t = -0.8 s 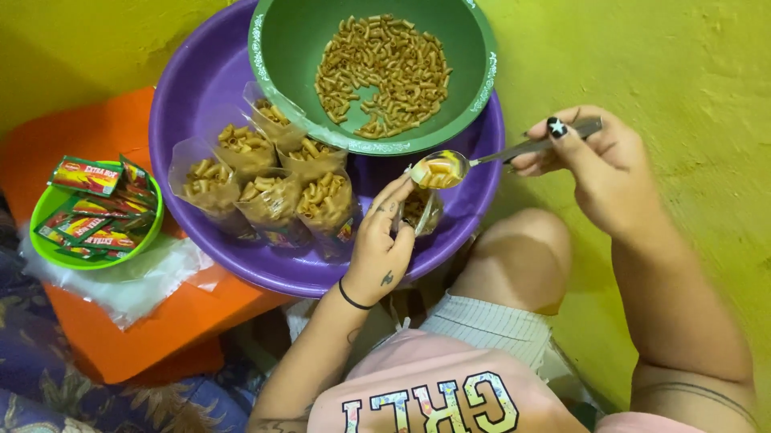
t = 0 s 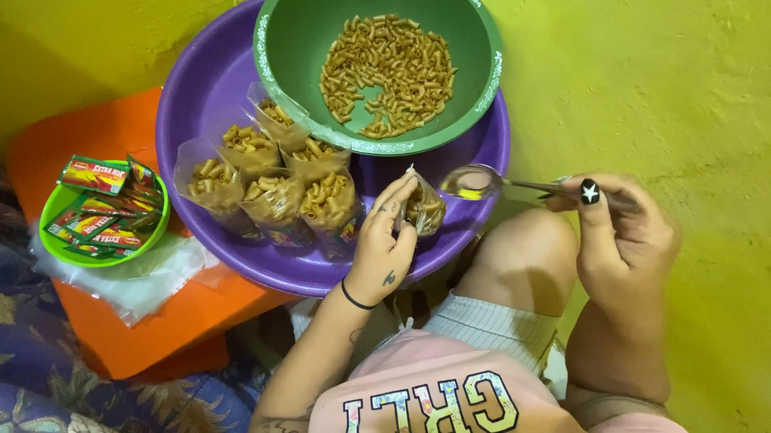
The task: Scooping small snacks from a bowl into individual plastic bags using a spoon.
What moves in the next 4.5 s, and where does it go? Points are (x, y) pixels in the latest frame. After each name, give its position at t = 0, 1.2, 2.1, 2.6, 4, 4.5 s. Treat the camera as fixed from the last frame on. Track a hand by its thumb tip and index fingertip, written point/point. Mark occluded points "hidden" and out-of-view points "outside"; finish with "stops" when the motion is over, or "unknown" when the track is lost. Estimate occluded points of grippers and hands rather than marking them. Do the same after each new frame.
metal spoon: (520, 184) (495, 196) (487, 204) (472, 227) (466, 219) (456, 205)
right hand: (586, 195)/(577, 185) (540, 177)/(523, 183) (519, 223)/(510, 219) (508, 237)/(503, 243) (493, 220)/(491, 234) (477, 220)/(479, 221)

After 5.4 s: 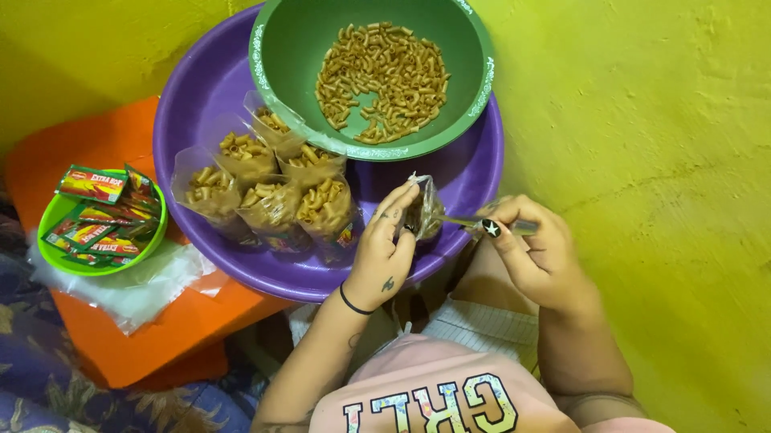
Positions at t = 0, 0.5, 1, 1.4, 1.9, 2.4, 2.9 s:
metal spoon: (460, 221) (459, 210) (462, 221) (483, 104) (411, 48) (407, 42) (408, 40)
right hand: (490, 225)/(487, 234) (485, 216)/(483, 223) (486, 222)/(480, 230) (579, 73)/(541, 74) (459, 22)/(446, 24) (451, 14)/(438, 18) (446, 14)/(437, 19)

